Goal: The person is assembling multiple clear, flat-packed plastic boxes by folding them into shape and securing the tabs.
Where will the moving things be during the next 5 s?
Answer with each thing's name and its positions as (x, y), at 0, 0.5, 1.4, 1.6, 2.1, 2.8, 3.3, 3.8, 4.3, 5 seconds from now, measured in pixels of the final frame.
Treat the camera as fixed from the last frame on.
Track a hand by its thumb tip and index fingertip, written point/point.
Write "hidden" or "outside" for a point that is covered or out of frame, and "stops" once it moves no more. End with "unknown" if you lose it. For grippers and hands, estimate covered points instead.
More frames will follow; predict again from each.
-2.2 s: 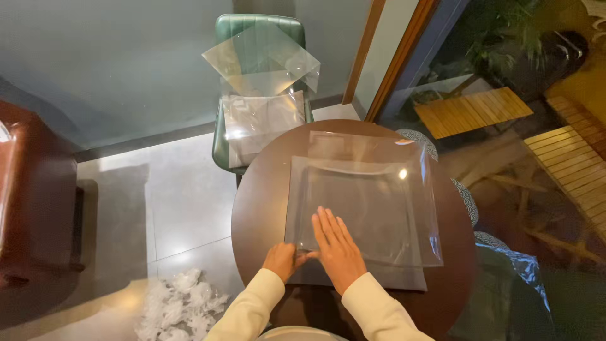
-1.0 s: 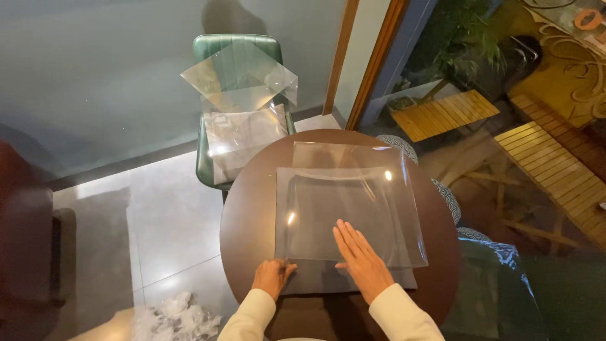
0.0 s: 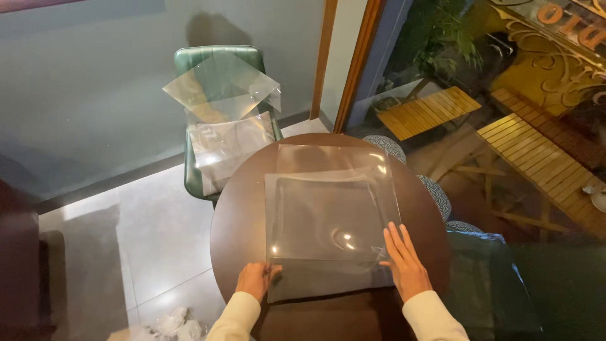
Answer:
left hand: (278, 270)/(273, 277) (301, 263)/(273, 219) (293, 246)/(279, 209) (293, 238)/(279, 204) (265, 252)/(267, 224) (300, 287)/(302, 273) (302, 276)/(299, 271) (296, 287)/(286, 288) (299, 281)/(297, 270) (263, 267)/(272, 266)
right hand: (399, 261)/(384, 231) (386, 268)/(397, 228) (385, 257)/(388, 229) (393, 256)/(392, 229) (357, 272)/(358, 251) (301, 263)/(306, 235) (348, 236)/(329, 221) (384, 240)/(380, 207) (425, 224)/(399, 200) (407, 254)/(397, 231)

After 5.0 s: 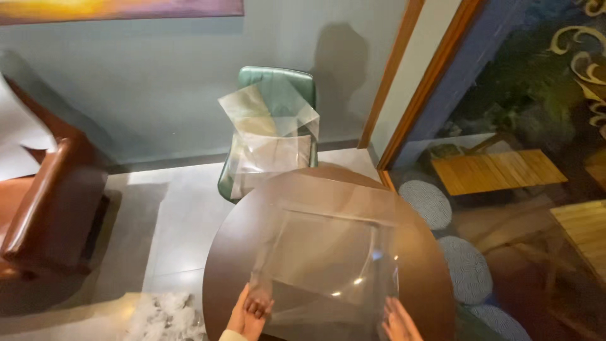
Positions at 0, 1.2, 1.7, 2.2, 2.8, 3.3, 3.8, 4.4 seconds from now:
clear plastic box: (329, 256) (329, 272) outside outside outside outside outside outside
left hand: (247, 285)/(256, 288) (272, 278)/(270, 257) outside outside outside outside outside outside
right hand: (393, 329)/(393, 298) (384, 324)/(400, 312) outside outside outside outside outside outside

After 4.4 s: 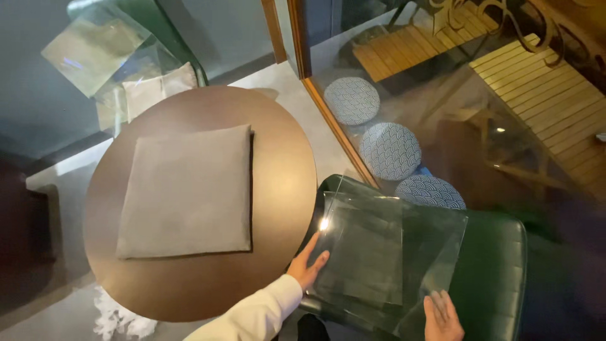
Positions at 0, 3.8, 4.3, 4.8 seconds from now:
left hand: (327, 252)/(318, 231) outside outside outside

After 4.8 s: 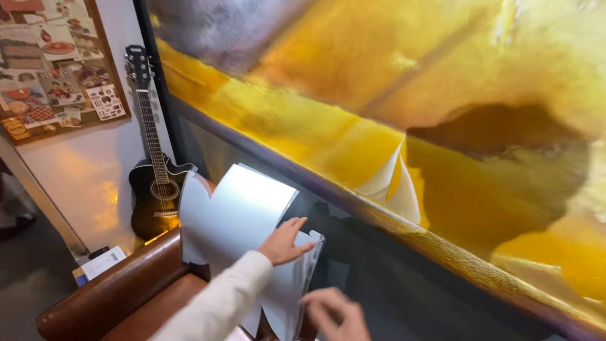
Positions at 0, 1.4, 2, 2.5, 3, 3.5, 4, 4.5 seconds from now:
frosted flat plastic box blank: (244, 242) (247, 244) (213, 288) outside outside outside hidden hidden
left hand: (313, 245)/(306, 221) (305, 261)/(297, 251) (202, 313)/(188, 307) outside outside unknown
right hand: (324, 292)/(315, 290) (317, 253)/(312, 243) (317, 250)/(319, 251) unknown

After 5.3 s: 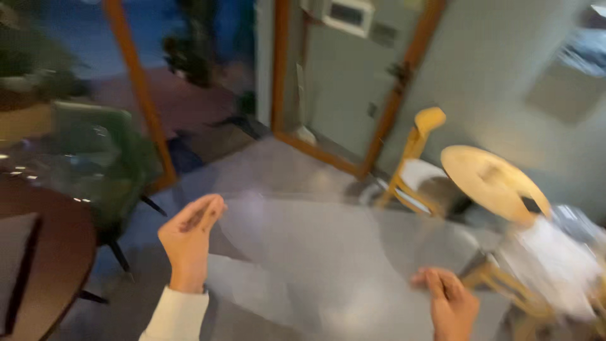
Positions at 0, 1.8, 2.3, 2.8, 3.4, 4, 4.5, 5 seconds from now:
frosted flat plastic box blank: (327, 265) outside outside outside outside outside outside outside
left hand: (217, 206)/(214, 199) outside outside outside outside outside/(7, 330) outside outside
right hand: (429, 270)/(419, 274) outside unknown

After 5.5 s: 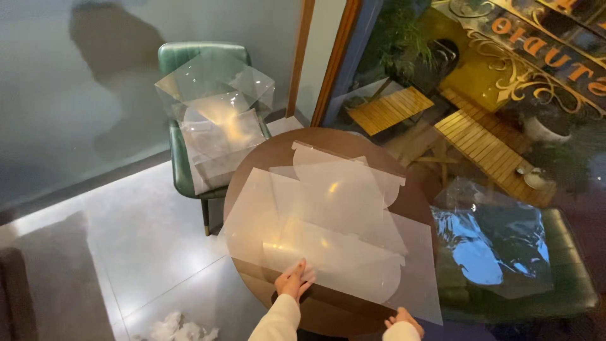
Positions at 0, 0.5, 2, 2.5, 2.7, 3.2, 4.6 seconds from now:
frosted flat plastic box blank: (327, 227) (326, 221) (339, 228) (339, 229) (340, 226) (340, 225) (332, 225)
left hand: (305, 260)/(303, 264) (304, 255)/(289, 269) (339, 314)/(330, 301) (352, 321)/(351, 330) (350, 321)/(352, 328) (363, 328)/(370, 333) (275, 306)/(262, 287)
right hand: (398, 309)/(400, 319) (393, 279)/(382, 279) (358, 301)/(348, 318) (347, 303)/(344, 307) (352, 298)/(342, 307) (351, 305)/(343, 313) (372, 307)/(366, 309)

